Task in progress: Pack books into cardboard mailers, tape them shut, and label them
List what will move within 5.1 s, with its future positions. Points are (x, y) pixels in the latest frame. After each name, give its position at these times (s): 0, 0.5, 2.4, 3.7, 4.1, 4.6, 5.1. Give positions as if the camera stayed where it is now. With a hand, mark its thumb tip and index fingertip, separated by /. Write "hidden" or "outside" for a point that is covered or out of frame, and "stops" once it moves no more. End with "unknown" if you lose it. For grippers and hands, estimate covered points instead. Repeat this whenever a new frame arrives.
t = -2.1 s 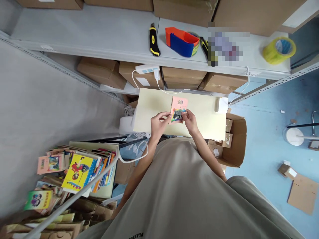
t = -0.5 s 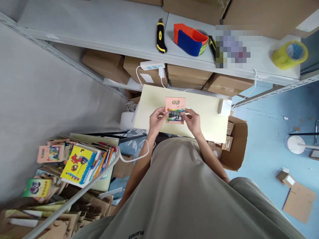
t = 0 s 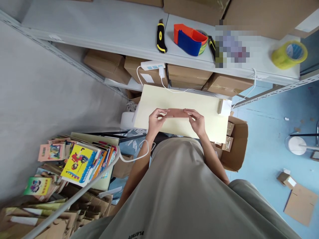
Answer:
small pink picture book: (177, 114) (178, 113) (163, 114) (151, 94) stops
left hand: (169, 115)/(166, 115) (169, 114)/(169, 114) (169, 119)/(169, 115) (139, 103)/(138, 101) (109, 107)/(118, 120) (81, 175)/(91, 188) outside
right hand: (186, 114)/(183, 114) (185, 114)/(184, 115) (162, 124)/(159, 124) (149, 104)/(153, 103) (135, 111)/(139, 112) (111, 141)/(119, 138) (44, 215)/(62, 198)

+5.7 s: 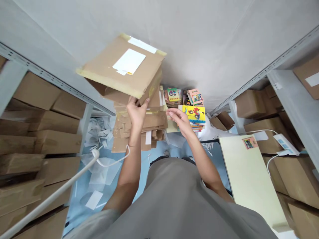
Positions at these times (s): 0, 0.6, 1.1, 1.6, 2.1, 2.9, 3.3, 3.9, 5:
brown cardboard mailer box with white labels: (125, 68) (170, 96) (234, 134) (244, 170) (237, 171) (267, 186) (266, 186) (272, 190) (283, 193)
left hand: (149, 98)/(143, 96) (187, 130)/(189, 130) (216, 112)/(214, 107) (234, 153)/(235, 150) (234, 157)/(233, 154) (254, 162)/(254, 160) (260, 163)/(256, 160) (268, 175)/(261, 169) (265, 173)/(283, 169)
right hand: (168, 112)/(167, 111) (196, 108)/(194, 108) (258, 170)/(253, 169) (256, 197)/(254, 196) (249, 194)/(248, 195) (284, 217)/(279, 215) (292, 221)/(277, 211) (292, 212)/(277, 206) (286, 214)/(305, 225)

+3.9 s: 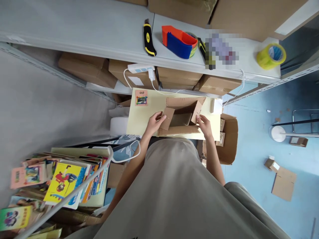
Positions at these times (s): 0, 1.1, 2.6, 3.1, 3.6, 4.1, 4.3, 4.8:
orange and blue tape dispenser: (179, 42) (179, 42) (177, 39) (182, 101) (180, 106) (178, 111) (177, 115) (178, 118)
left hand: (166, 116)/(163, 113) (164, 117)/(162, 99) (170, 77)/(175, 77) (175, 116)/(173, 115) (174, 120)/(170, 119) (168, 113)/(163, 104) (168, 105)/(167, 101) (170, 111)/(169, 113)
right hand: (197, 115)/(195, 115) (197, 120)/(209, 105) (177, 50)/(179, 44) (175, 111)/(176, 107) (172, 117)/(174, 113) (174, 120)/(178, 117) (177, 125)/(183, 120) (182, 128)/(189, 124)

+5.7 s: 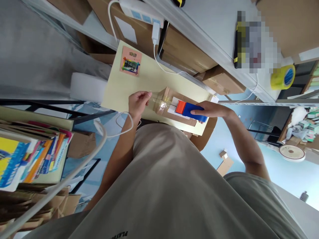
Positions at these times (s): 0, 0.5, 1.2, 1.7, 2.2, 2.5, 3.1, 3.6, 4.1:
brown cardboard mailer box with white labels: (178, 108) (179, 106) (182, 106) (188, 108) (187, 107) (186, 108) (187, 109) (187, 109) (186, 106)
orange and blue tape dispenser: (191, 112) (190, 108) (201, 113) (224, 120) (205, 114) (200, 114) (221, 82) (211, 10) (212, 11)
left hand: (153, 90)/(149, 96) (161, 94)/(158, 93) (166, 113)/(179, 93) (170, 117)/(179, 93) (170, 117)/(180, 93) (168, 119)/(180, 95) (207, 108)/(229, 80) (202, 76)/(207, 44) unknown
right hand: (189, 114)/(196, 117) (186, 110)/(193, 115) (200, 117)/(206, 121) (227, 123)/(227, 123) (203, 117)/(205, 118) (199, 117)/(199, 117) (219, 95)/(221, 89) (214, 27)/(215, 16) (200, 105)/(207, 99)

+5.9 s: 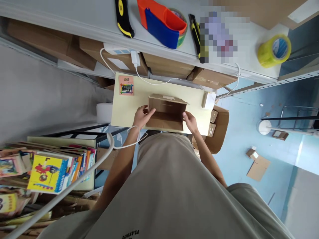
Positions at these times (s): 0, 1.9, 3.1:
brown cardboard mailer box with white labels: (166, 113) (184, 93) (183, 92)
white foam wrap roll: (104, 113) (104, 113) (96, 112)
right hand: (184, 111)/(182, 112) (207, 96)/(201, 97) (111, 109)/(114, 107)

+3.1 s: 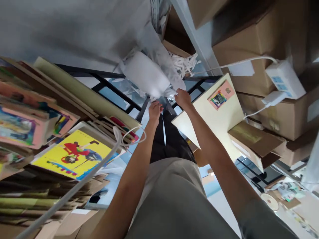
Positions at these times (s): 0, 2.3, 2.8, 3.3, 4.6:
white foam wrap roll: (147, 75) (155, 81) (179, 111) (191, 118) (188, 117)
left hand: (160, 105)/(160, 102) (167, 104)/(167, 99) (170, 111)/(170, 108) (182, 121)/(176, 114) unknown
right hand: (176, 95)/(176, 93) (175, 129)/(179, 127) (210, 143)/(220, 145) (217, 140)/(216, 137) (214, 147)/(211, 146)

